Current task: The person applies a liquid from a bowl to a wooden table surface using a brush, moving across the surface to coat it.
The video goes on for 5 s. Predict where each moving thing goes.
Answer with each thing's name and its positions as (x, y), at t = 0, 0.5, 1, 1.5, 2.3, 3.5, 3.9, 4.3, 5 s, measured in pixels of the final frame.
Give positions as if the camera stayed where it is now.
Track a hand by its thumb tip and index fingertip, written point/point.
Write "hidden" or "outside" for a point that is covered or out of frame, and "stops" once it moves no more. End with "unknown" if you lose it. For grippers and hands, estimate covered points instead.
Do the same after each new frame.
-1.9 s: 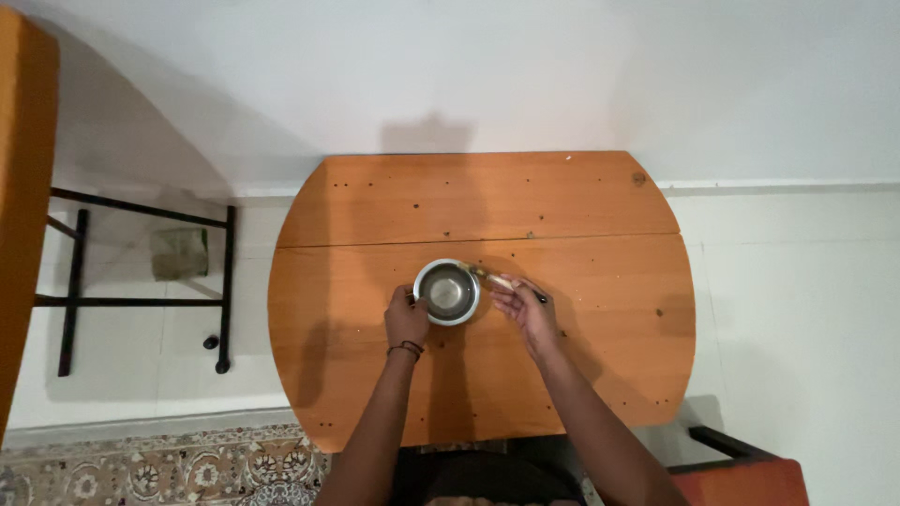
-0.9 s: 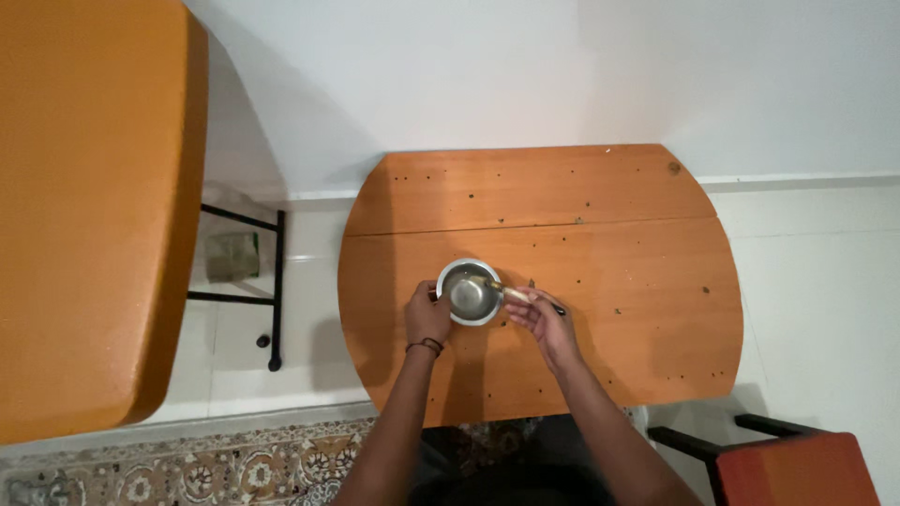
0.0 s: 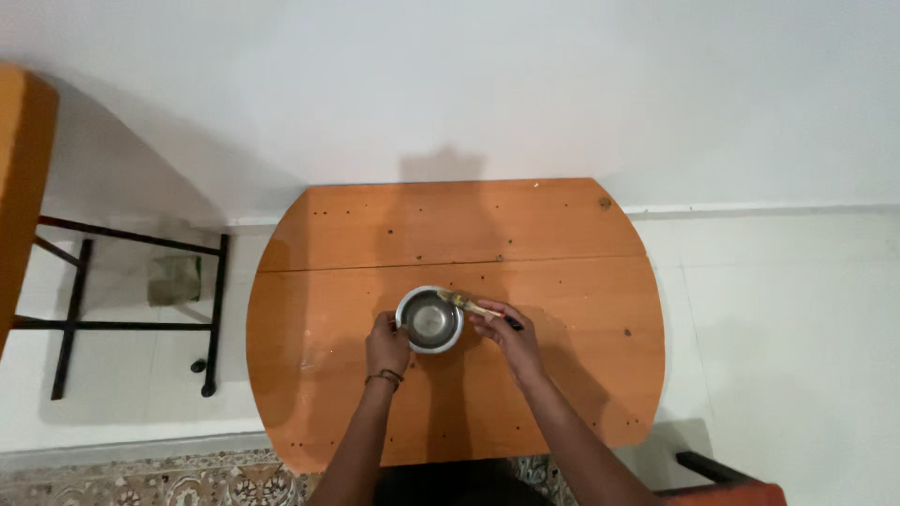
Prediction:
small steel bowl: (429, 319) (419, 311) (404, 311) (392, 318) (390, 322) (386, 322) (377, 322) (385, 324) (403, 309)
small paintbrush with black-tipped handle: (480, 311) (490, 278) (456, 279) (522, 285) (483, 294) (475, 292) (426, 292) (470, 290) (461, 278)
left hand: (403, 325)/(399, 316) (390, 319)/(390, 308) (378, 318)/(374, 310) (367, 328)/(364, 320) (361, 333)/(361, 321) (359, 332)/(356, 320) (353, 334)/(348, 325) (360, 331)/(356, 322) (377, 318)/(373, 305)
right hand: (491, 315)/(482, 304) (497, 280)/(491, 272) (454, 286)/(454, 272) (518, 293)/(522, 275) (478, 302)/(482, 281) (469, 297)/(475, 277) (422, 300)/(420, 280) (467, 299)/(467, 281) (457, 287)/(460, 268)

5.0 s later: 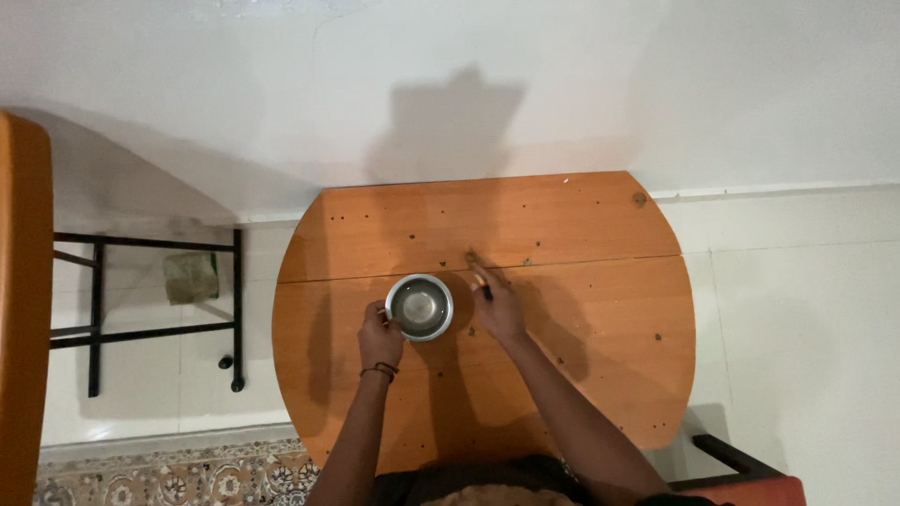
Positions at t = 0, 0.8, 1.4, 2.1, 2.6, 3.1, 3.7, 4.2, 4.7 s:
small paintbrush with black-tipped handle: (478, 277) (534, 269) (461, 270) (497, 265) (461, 260) (527, 261) (470, 258) (516, 249) (458, 254)
right hand: (474, 286)/(478, 266) (528, 282)/(535, 265) (457, 279)/(456, 262) (490, 275)/(495, 251) (458, 269)/(457, 253) (523, 272)/(526, 256) (465, 266)/(468, 250) (512, 256)/(517, 240) (454, 264)/(456, 245)

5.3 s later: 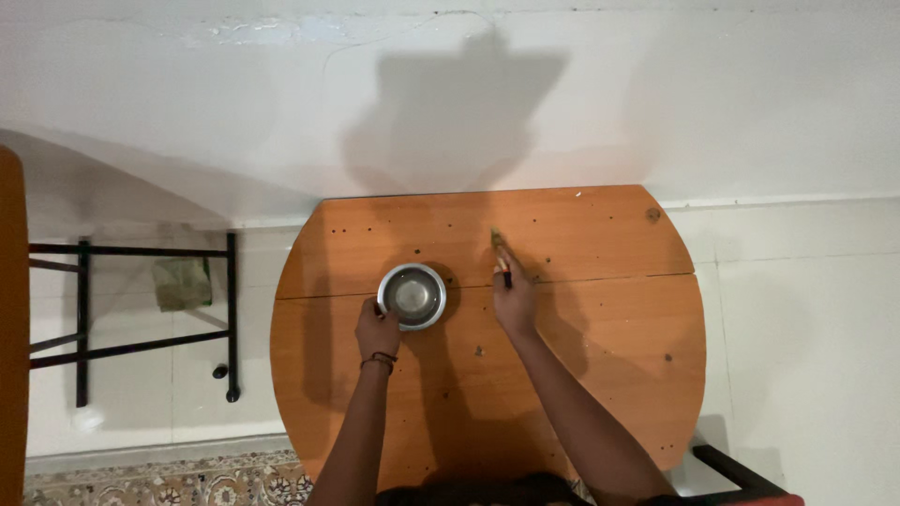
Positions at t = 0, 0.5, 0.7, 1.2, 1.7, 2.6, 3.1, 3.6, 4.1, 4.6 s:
small steel bowl: (412, 297) (408, 279) (409, 278) (412, 274) (418, 275) (424, 274) stops
small paintbrush with black-tipped handle: (502, 259) (467, 252) (456, 254) (467, 243) (458, 238) (468, 235) (460, 236) (459, 235) (470, 228) (467, 225)
left hand: (393, 309)/(384, 303) (389, 295)/(379, 285) (387, 294)/(380, 284) (393, 289)/(384, 280) (400, 290)/(394, 280) (402, 286)/(400, 288) (433, 327)/(398, 296) (434, 331)/(400, 292) (435, 332)/(406, 296) (433, 332)/(405, 302)
right hand: (497, 269)/(503, 250) (461, 263)/(466, 241) (451, 262)/(454, 244) (462, 250)/(468, 231) (453, 247)/(457, 229) (465, 244)/(467, 225) (457, 248)/(456, 230) (454, 244)/(456, 223) (464, 237)/(471, 218) (464, 238)/(466, 218)

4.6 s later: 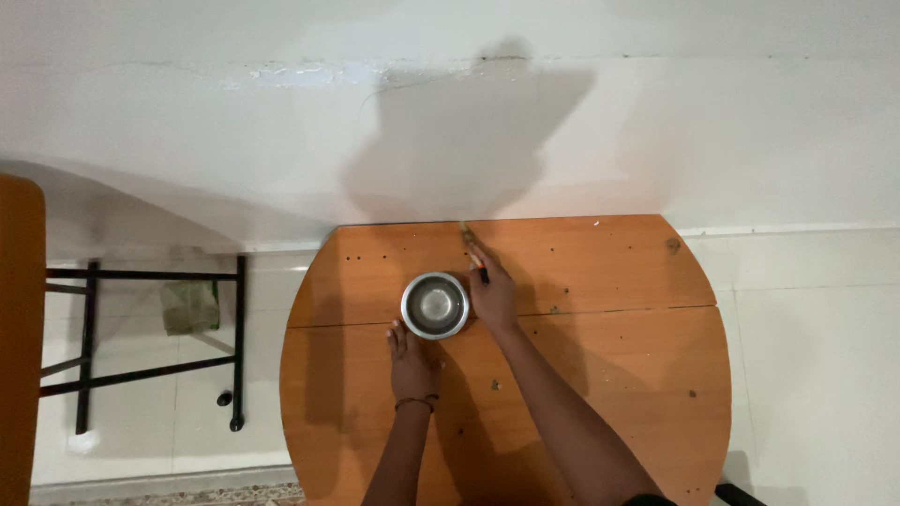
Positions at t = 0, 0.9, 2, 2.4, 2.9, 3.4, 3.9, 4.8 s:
small steel bowl: (435, 305) (435, 305) (414, 322) (400, 329) (443, 337) (458, 340) (441, 346) (463, 352)
small paintbrush with black-tipped handle: (475, 256) (516, 267) (539, 322) (542, 340) (540, 321) (507, 296) (566, 297) (545, 298)
left hand: (440, 362)/(412, 331) (440, 367)/(411, 328) (399, 341)/(392, 338) (382, 347)/(377, 342) (419, 350)/(414, 345) (437, 349)/(428, 342) (419, 354)/(412, 345) (440, 361)/(435, 354)
right hand: (472, 269)/(474, 249) (513, 275)/(518, 255) (533, 327)/(534, 308) (537, 349)/(537, 327) (534, 333)/(537, 311) (512, 311)/(506, 297) (561, 306)/(562, 290) (540, 307)/(540, 295)

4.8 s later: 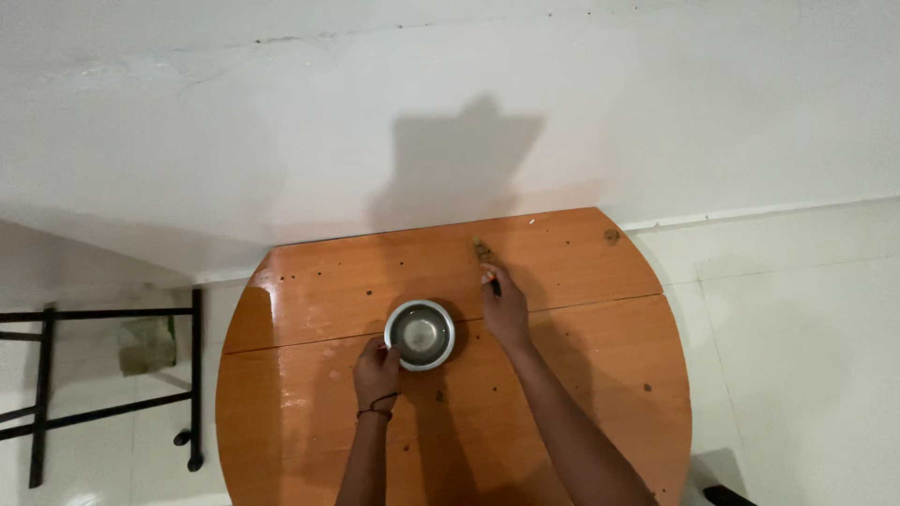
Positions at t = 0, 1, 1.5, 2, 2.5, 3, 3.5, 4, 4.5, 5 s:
small steel bowl: (419, 335) (433, 333) (439, 334) (445, 340) (442, 341) (442, 342) (437, 345) stops
small paintbrush with black-tipped handle: (489, 268) (499, 256) (451, 269) (525, 262) (481, 287) (512, 282) (529, 273) (474, 293) (528, 291) (478, 307)
left hand: (395, 345)/(391, 340) (410, 345)/(408, 338) (415, 345)/(413, 338) (419, 350)/(418, 342) (417, 352)/(414, 343) (417, 352)/(415, 343) (413, 356)/(411, 346) (414, 356)/(410, 349) stops
right hand: (484, 276)/(485, 267) (494, 267)/(496, 255) (447, 285)/(447, 271) (517, 270)/(520, 257) (478, 298)/(476, 284) (505, 294)/(510, 279) (523, 278)/(526, 266) (470, 305)/(470, 291) (526, 303)/(527, 293) (475, 315)/(474, 302)

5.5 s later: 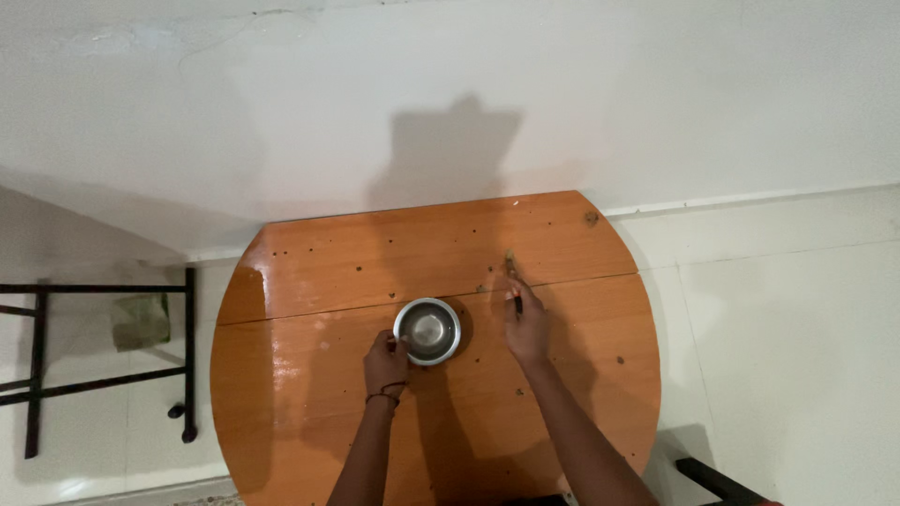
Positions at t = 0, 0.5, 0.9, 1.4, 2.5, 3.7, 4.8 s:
small steel bowl: (426, 332) (428, 330) (429, 332) (429, 331) (422, 328) (429, 334) (455, 335)
small paintbrush with black-tipped handle: (513, 284) (478, 292) (525, 288) (484, 299) (506, 309) (555, 305) (485, 353)
left hand: (404, 339)/(400, 337) (407, 336)/(402, 341) (406, 338)/(403, 342) (406, 336)/(401, 340) (398, 335)/(393, 336) (402, 340)/(400, 341) (429, 336)/(423, 336)
right hand: (508, 293)/(511, 277) (476, 303)/(476, 289) (521, 300)/(522, 286) (483, 311)/(481, 296) (507, 324)/(503, 306) (553, 315)/(555, 302) (488, 356)/(479, 348)

